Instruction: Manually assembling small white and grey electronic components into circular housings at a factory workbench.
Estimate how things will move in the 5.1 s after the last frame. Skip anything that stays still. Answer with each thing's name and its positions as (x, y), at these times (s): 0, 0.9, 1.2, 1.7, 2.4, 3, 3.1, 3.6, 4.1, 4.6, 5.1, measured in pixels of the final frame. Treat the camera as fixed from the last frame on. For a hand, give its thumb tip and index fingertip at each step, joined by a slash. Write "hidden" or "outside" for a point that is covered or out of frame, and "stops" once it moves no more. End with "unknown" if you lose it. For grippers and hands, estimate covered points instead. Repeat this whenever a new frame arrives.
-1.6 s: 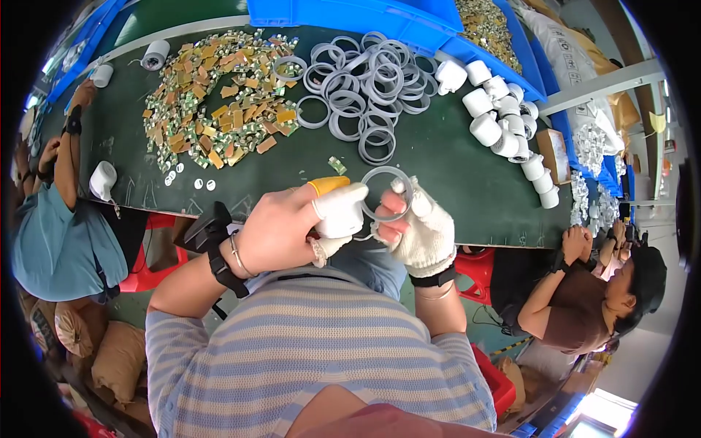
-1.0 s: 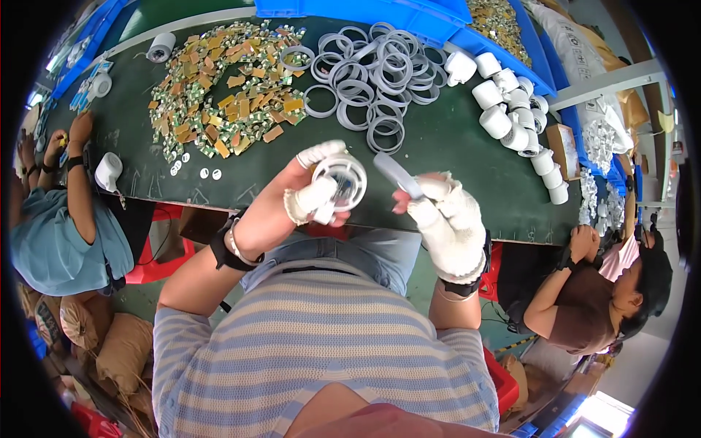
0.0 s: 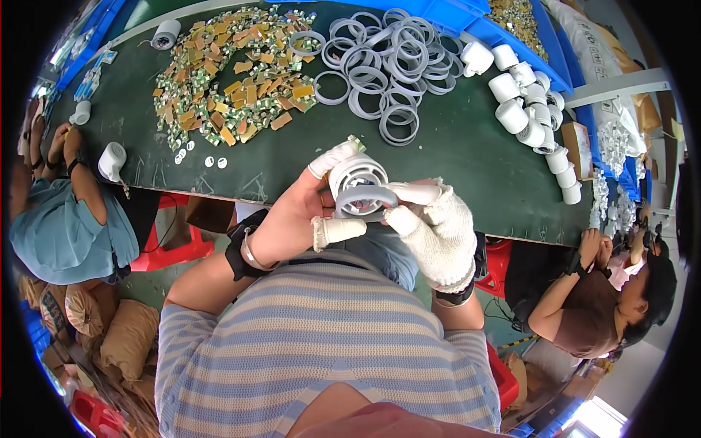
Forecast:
white round housing: (358, 178) (442, 169) (443, 159) (402, 208) (395, 200) (253, 159) (169, 113) (81, 104) stops
grey plastic ring: (366, 201) (436, 164) (441, 155) (422, 168) (388, 190) hidden hidden hidden hidden hidden hidden
small green circuit board: (356, 143) (358, 147) (367, 163) (374, 189) (372, 201) hidden hidden hidden hidden hidden hidden
white round housing: (512, 115) (512, 115) (512, 115) (512, 115) (512, 115) (520, 121) (518, 123) (408, 158) (318, 160) (353, 200) (362, 160)
grey plastic ring: (399, 126) (399, 126) (399, 126) (399, 126) (399, 126) (399, 126) (399, 126) (399, 126) (429, 125) (398, 187) (375, 191)
left hand: (357, 236)/(350, 145) (337, 143)/(355, 128) (351, 172)/(358, 157) (359, 198)/(369, 175) (360, 211)/(365, 192) (221, 130)/(220, 115) (151, 100)/(150, 91) (339, 186)/(345, 130) (331, 193)/(319, 122) (346, 228)/(371, 188) (328, 173)/(354, 125)
right hand: (389, 217)/(392, 193) (435, 148)/(447, 138) (413, 182)/(417, 177) (391, 200)/(394, 192) (383, 214)/(388, 205) (503, 130)/(521, 106) (504, 135)/(522, 108) (423, 166)/(409, 139) (443, 144)/(441, 133) (446, 191)/(427, 149) (401, 206)/(388, 191)

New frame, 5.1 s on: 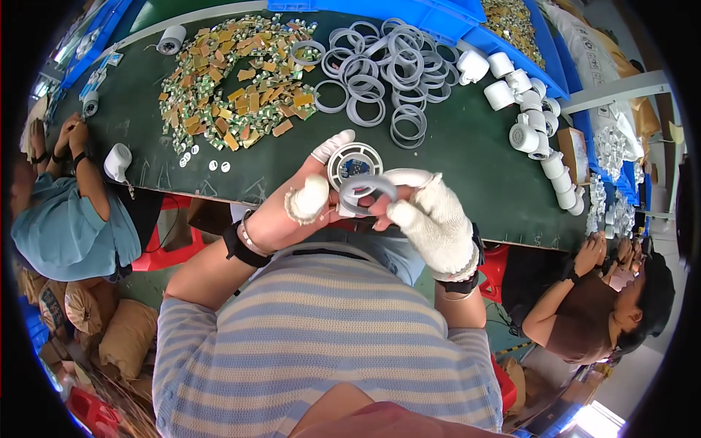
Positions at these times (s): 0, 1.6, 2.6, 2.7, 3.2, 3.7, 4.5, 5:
white round housing: (355, 166) (422, 174) (384, 218) (383, 223) (379, 222) (376, 220) (371, 205) (376, 198)
grey plastic ring: (368, 195) (426, 169) hidden hidden hidden hidden (368, 196) hidden
left hand: (324, 179)/(349, 132) (270, 130)/(267, 119) (354, 215)/(361, 199) (354, 216)/(361, 199) (356, 218)/(361, 201) (350, 218)/(358, 203) (349, 221)/(355, 205) (344, 204)/(348, 193)
right hand: (392, 208)/(381, 195) (427, 153)/(437, 147) (379, 216)/(383, 209) (379, 216)/(383, 209) (375, 213)/(383, 205) (372, 214)/(378, 211) (363, 225)/(369, 213) (361, 213)/(368, 205)

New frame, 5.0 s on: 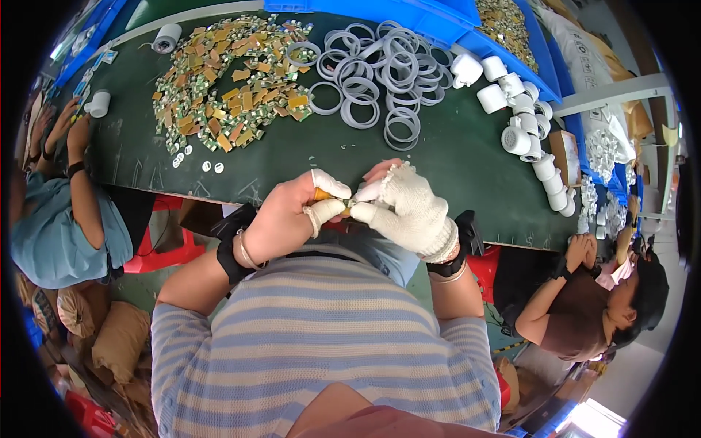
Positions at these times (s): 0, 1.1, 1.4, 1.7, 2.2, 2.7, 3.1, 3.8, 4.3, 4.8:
white round housing: (370, 199) (96, 79) stops
white round housing: (492, 99) (474, 138) (344, 196) (310, 182) (321, 202) (318, 173) (348, 173) (349, 179) (350, 182) (360, 211)
grey plastic ring: (401, 129) (401, 129) (401, 129) (390, 143) (356, 193) (368, 202) (355, 200) (355, 206) (358, 204) (390, 181)
white round housing: (516, 140) (505, 143) (468, 140) stops
left hand: (338, 206)/(342, 195) (256, 147)/(245, 101) (342, 219)/(346, 166) (311, 198)/(312, 137) (311, 226)/(341, 193) (324, 198)/(331, 145) (340, 230)/(338, 143) (347, 240)/(338, 148) (346, 240)/(339, 150) (365, 249)/(378, 194)
right hand: (355, 214)/(362, 207) (453, 153)/(477, 122) (359, 198)/(367, 155) (388, 173)/(387, 162) (396, 199)/(396, 176) (378, 228)/(385, 221) (376, 223)/(380, 201) (374, 220)/(379, 198) (377, 215)/(377, 196) (343, 229)/(367, 176)

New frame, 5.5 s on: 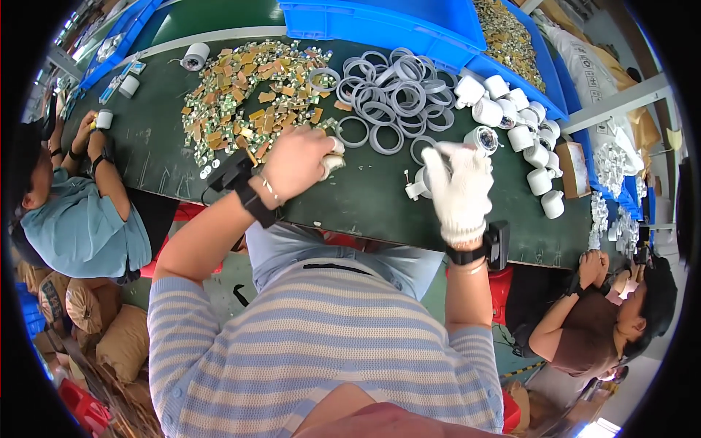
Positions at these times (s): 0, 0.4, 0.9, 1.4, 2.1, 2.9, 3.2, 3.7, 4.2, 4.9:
white round housing: (425, 182) (434, 177) (432, 175) (390, 230) (382, 218) (179, 130) (146, 69) stops
grey plastic ring: (432, 178) (440, 175) (439, 171) (417, 186) (382, 210) hidden hidden hidden hidden hidden
small green circuit board: hidden (339, 172) (351, 176) (368, 214) (370, 223) hidden hidden hidden hidden hidden
white round housing: (481, 140) (481, 140) (481, 140) (481, 140) (481, 140) (481, 139) (486, 157) (393, 193) (347, 188) (336, 211)
grey plastic ring: (424, 150) (424, 150) (424, 150) (424, 150) (424, 150) (424, 150) (424, 150) (424, 150) (424, 150) (371, 201)
left hand: (328, 159)/(331, 150) (315, 170)/(332, 151) (346, 184)/(348, 170) (357, 222)/(367, 206) (359, 230)/(361, 217) (163, 126)/(160, 113) (233, 133)/(213, 96) (370, 213)/(385, 182) (345, 192)/(352, 170) (318, 237)/(355, 211)
right hand: (427, 156)/(440, 152) (420, 203)/(427, 195) (415, 189)/(418, 182) (385, 223)/(389, 215) (381, 231)/(384, 223) (471, 140)/(487, 124) (478, 147)/(500, 136) (413, 198)/(412, 183) (389, 203)/(391, 191) (408, 217)/(406, 197)

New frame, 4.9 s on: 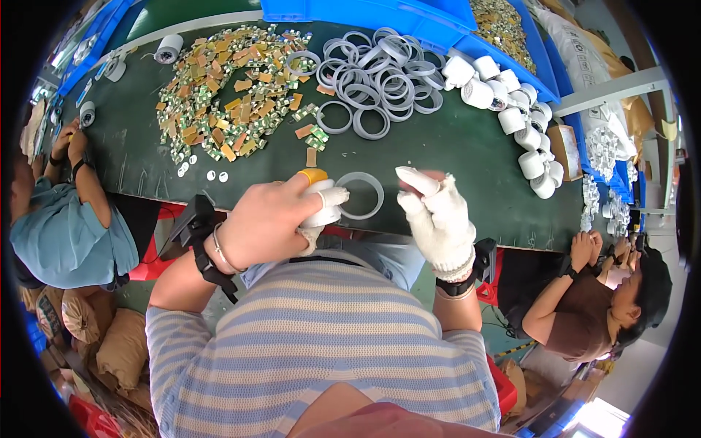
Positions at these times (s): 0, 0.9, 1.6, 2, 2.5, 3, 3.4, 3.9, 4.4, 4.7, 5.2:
white round housing: (321, 204) (331, 177) (342, 172) (341, 176) (356, 216) (411, 175) (421, 164) (385, 206) (400, 210) (394, 214) (382, 213)
grey plastic ring: (358, 196) (382, 186) (351, 194) (349, 193) (388, 179) (415, 170) (425, 161) hidden hidden hidden (380, 200)
small green circuit board: hidden hidden hidden hidden hidden hidden (337, 172) (352, 172) (371, 173) (365, 203) (363, 211)
left hand: (304, 231)/(341, 202) (334, 199)/(343, 149) (350, 232)/(331, 140) (352, 230)/(333, 142) (362, 257)/(382, 208) (299, 168)/(315, 155) (329, 180)/(338, 169) (335, 173)/(343, 164) (353, 182)/(366, 172) (356, 209)/(366, 194) (351, 219)/(358, 204)
right hand: (398, 207)/(395, 186) (391, 213)/(394, 192) (372, 215)/(380, 194) (370, 213)/(378, 192) (345, 228)/(360, 188) (415, 156)/(425, 146) (399, 189)/(403, 185) (390, 195)/(388, 190) (401, 199)/(400, 195) (387, 214)/(388, 211) (380, 218)/(381, 215)

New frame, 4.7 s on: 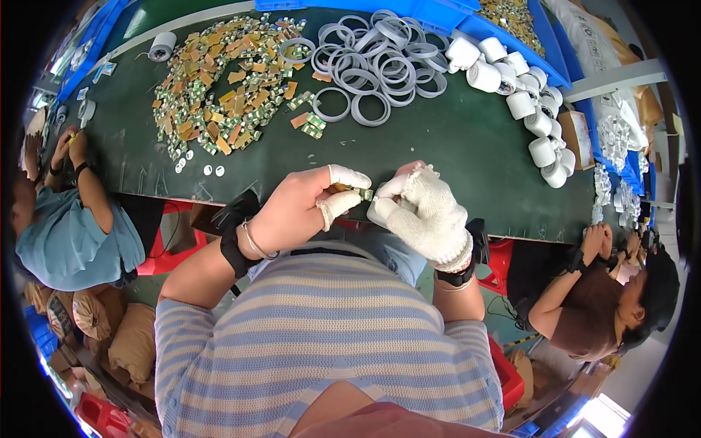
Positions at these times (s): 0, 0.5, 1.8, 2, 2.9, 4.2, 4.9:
white round housing: (386, 210) (373, 209) (364, 223) (363, 219) (345, 211) (77, 103) (77, 103)
grey plastic ring: hidden (376, 191) hidden hidden (357, 196) hidden hidden
small green circuit board: (363, 194) (361, 202) (358, 215) (355, 210) (332, 197) hidden hidden
white round housing: (520, 105) (520, 105) (520, 105) (520, 105) (520, 105) (299, 160) (339, 198)
grey plastic ring: (370, 108) (370, 108) (370, 108) (370, 108) (370, 108) (340, 131) (387, 166)
left hand: (353, 201)/(363, 185) (348, 211)/(355, 195) (347, 222)/(353, 208) (346, 220)/(349, 205) (320, 208)/(325, 188) (311, 183)/(288, 121) (340, 223)/(351, 173)
right hand: (386, 206)/(387, 203) (378, 210)/(378, 207) (366, 228)/(372, 217) (362, 224)/(367, 216) (347, 209)/(350, 183) (327, 171)/(323, 138) (424, 173)/(398, 140)

